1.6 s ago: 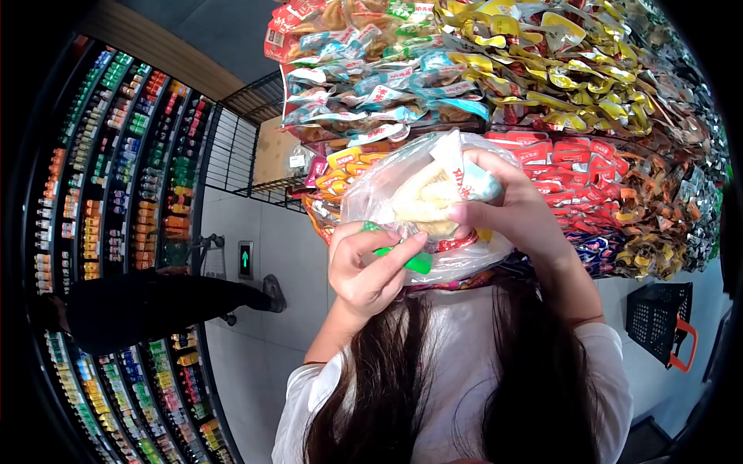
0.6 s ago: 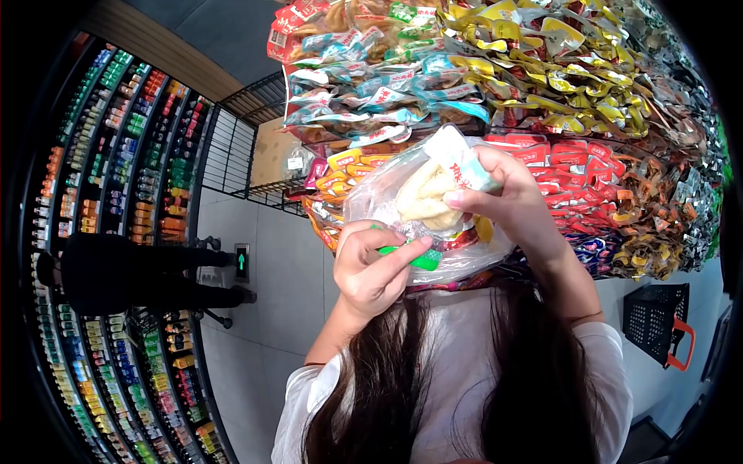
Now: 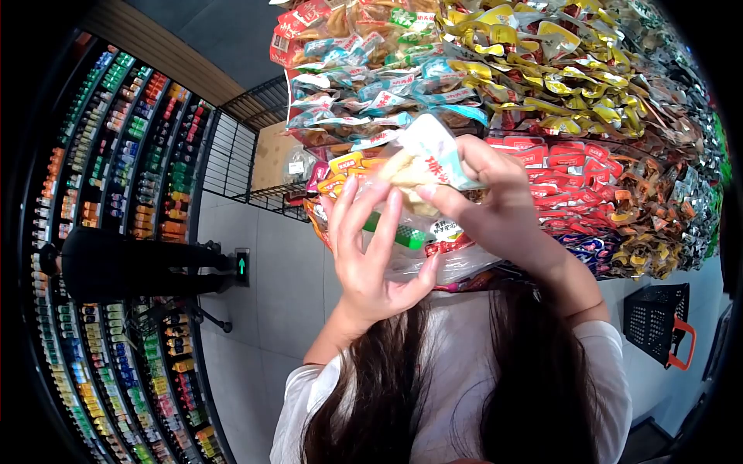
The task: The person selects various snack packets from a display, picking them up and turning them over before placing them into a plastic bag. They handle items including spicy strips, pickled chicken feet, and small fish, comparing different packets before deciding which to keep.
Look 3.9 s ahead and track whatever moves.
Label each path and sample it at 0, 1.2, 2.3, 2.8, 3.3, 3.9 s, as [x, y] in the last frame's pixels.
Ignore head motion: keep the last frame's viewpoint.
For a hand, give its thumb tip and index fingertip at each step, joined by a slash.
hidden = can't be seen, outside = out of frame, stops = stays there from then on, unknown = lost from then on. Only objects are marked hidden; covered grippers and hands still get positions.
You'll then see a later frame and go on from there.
green pickled chicken feet packet: [418, 176] [335, 218] [388, 231] [398, 233] [382, 235] [370, 234]
green pickled chicken feet packet: hidden [384, 45] [408, 223] [425, 222] [414, 219] [403, 216]
left hand: [425, 249]/[407, 191] [326, 234]/[343, 196] [409, 255]/[405, 193] [422, 259]/[402, 194] [413, 244]/[386, 193] [402, 239]/[373, 197]
right hand: [428, 188]/[439, 169] [392, 34]/[385, 27] [406, 168]/[403, 134] [434, 216]/[427, 199] [427, 211]/[427, 193] [423, 240]/[442, 230]

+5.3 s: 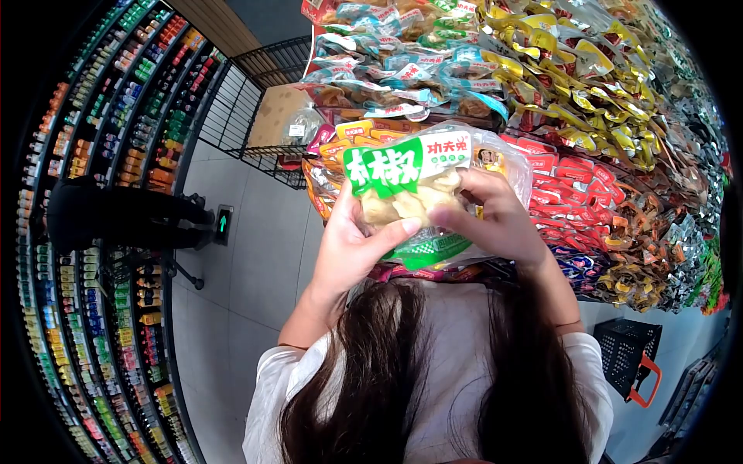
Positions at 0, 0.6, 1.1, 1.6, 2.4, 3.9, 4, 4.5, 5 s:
green pickled chicken feet packet: [383, 202] [375, 192] [373, 192] [378, 205] [322, 225] [324, 245] [327, 243] [326, 228] [332, 220]
green pickled chicken feet packet: [421, 195] [489, 155] [497, 145] [410, 208] [335, 223] [335, 250] [337, 248] [310, 239] [317, 233]
left hand: [415, 220]/[390, 165] [385, 207]/[382, 160] [384, 205]/[378, 157] [401, 214]/[390, 167] [314, 212]/[320, 173] [305, 251]/[361, 171] [297, 241]/[345, 160] [270, 219]/[319, 153] [277, 217]/[316, 152]
right hand: [432, 214]/[434, 202] [494, 171]/[479, 142] [501, 159]/[480, 141] [424, 233]/[450, 215] [364, 251]/[362, 211] [375, 145]/[376, 134] [376, 153]/[365, 119] [406, 209]/[397, 155] [409, 215]/[393, 157]

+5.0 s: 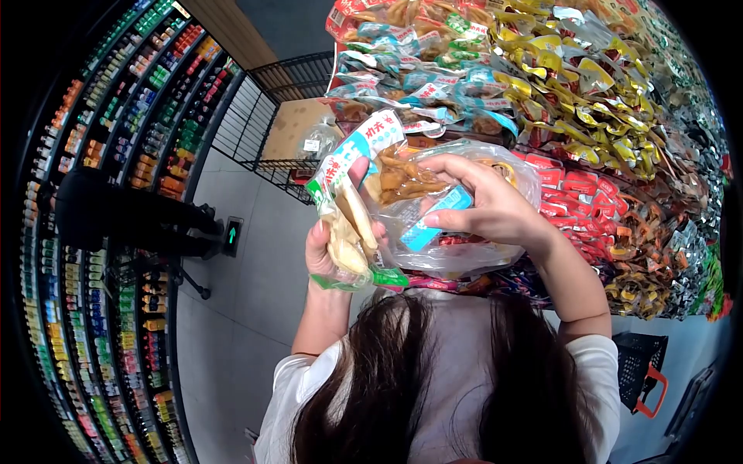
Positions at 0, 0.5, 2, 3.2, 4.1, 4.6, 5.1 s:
green pickled chicken feet packet: [360, 225] [363, 227] [370, 249] [364, 220] [379, 228] [376, 224] [382, 220]
green pickled chicken feet packet: [345, 237] [348, 238] [378, 255] [381, 213] [395, 229] [393, 228] [396, 222]
blue braised chicken feet packet: [402, 180] [404, 177] [414, 190] [401, 233] [432, 206] [423, 207] [422, 203]
left hand: [309, 219]/[345, 161] [317, 228]/[349, 163] [358, 246]/[375, 177] [358, 198]/[376, 180] [362, 195]/[378, 179] [398, 201]/[393, 179] [418, 215]/[398, 174]
right hand: [432, 221]/[417, 168] [432, 214]/[425, 178] [435, 201]/[427, 189] [438, 250]/[422, 241] [433, 238]/[438, 204] [439, 223]/[439, 196] [439, 225]/[441, 198]

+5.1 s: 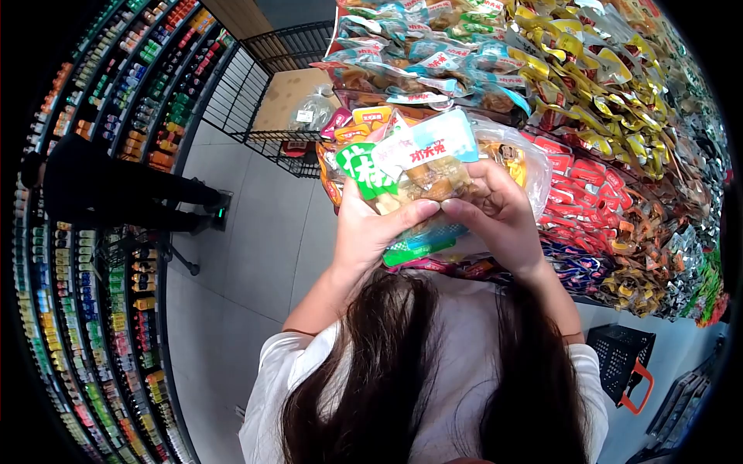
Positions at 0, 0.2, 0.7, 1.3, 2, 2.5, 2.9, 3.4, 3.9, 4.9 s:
green pickled chicken feet packet: [402, 201] [402, 200] [398, 203] [396, 205] [400, 202] [402, 205] [412, 191] [387, 202] [387, 205] [440, 170]
blue braised chicken feet packet: [432, 180] [437, 178] [436, 177] [439, 176] [445, 176] [449, 175] [520, 155] [418, 185] [434, 199] [507, 178]
left hand: [429, 194]/[405, 146] [430, 199]/[398, 138] [411, 185]/[398, 147] [408, 180]/[396, 145] [409, 180]/[399, 144] [416, 181]/[401, 144] [382, 159]/[388, 140] [378, 164]/[389, 145] [397, 175]/[397, 143] [435, 216]/[422, 161]
right hand: [449, 206]/[451, 176] [450, 206]/[452, 179] [459, 203]/[449, 172] [463, 215]/[449, 163] [464, 212]/[447, 165] [460, 205]/[448, 163] [505, 182]/[506, 136] [410, 245]/[396, 207] [437, 228]/[445, 130] [486, 198]/[484, 117]

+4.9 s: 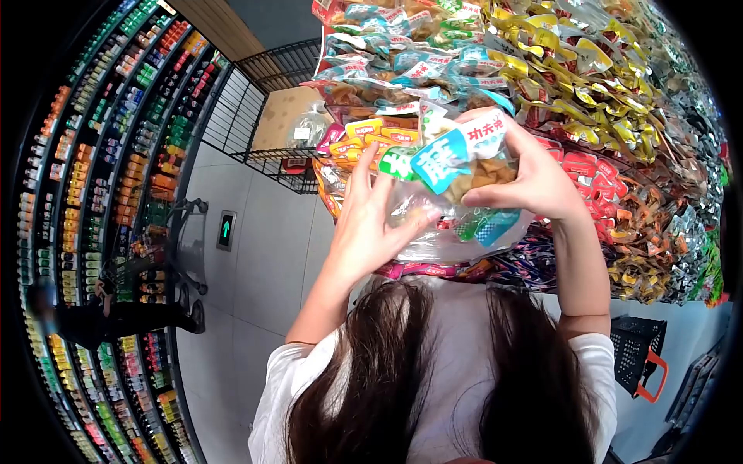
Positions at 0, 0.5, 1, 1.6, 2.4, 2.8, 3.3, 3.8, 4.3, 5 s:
clear plastic bag of snacks: [459, 209] [443, 198] [442, 194] [437, 198] [447, 197] [446, 212] stops
green pickled chicken feet packet: [424, 174] hidden hidden [449, 207] stops
blue braised chicken feet packet: [478, 174] [459, 204] [439, 206] [438, 165] stops
blue braised chicken feet packet: hidden hidden hidden hidden [424, 33] [405, 144] [416, 162] [412, 176] [407, 184] [446, 165]
left hand: [427, 219]/[410, 168] [363, 132]/[370, 102] [388, 222]/[405, 177] [369, 236]/[372, 149] [367, 214]/[385, 171] [373, 160]/[392, 180] [395, 196]/[408, 180] [396, 206]/[397, 214] [391, 205]/[400, 215] [409, 197]/[413, 199]
right hand: [471, 197]/[463, 121] [462, 214]/[431, 168] [463, 225]/[428, 182] [440, 164]/[432, 150] [436, 26]/[434, 23] [426, 137]/[428, 121] [439, 151]/[440, 146] [446, 170]/[453, 157] [427, 204]/[393, 181] [456, 147]/[442, 145]

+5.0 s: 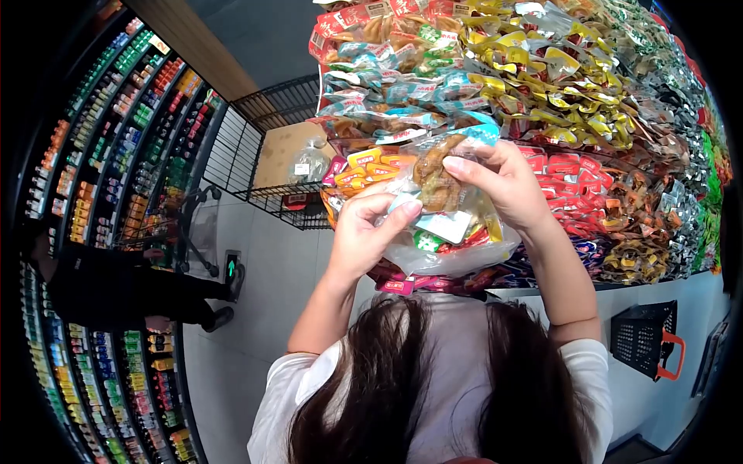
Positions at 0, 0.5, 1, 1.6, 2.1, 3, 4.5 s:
clear plastic bag of snacks: [447, 220] [447, 220] [447, 220] [445, 203] [441, 199] [459, 197] [610, 206]
green pickled chicken feet packet: [450, 219] [450, 219] [450, 219] [450, 219] [460, 218] [482, 217] [617, 213]
blue braised chicken feet packet: [443, 179] [446, 168] [438, 171] [500, 125] [447, 182] [453, 203] [618, 197]
left hand: [416, 209]/[419, 212] [420, 207]/[420, 207] [415, 208]/[416, 209] [395, 207]/[390, 157] [390, 208]/[387, 141] [415, 148]/[422, 158] [572, 441]/[629, 366]
right hand: [450, 162]/[438, 163] [457, 133]/[438, 126] [441, 158]/[430, 135] [506, 139]/[506, 110] [418, 229]/[402, 214] [542, 177]/[533, 174] [495, 279]/[491, 250]

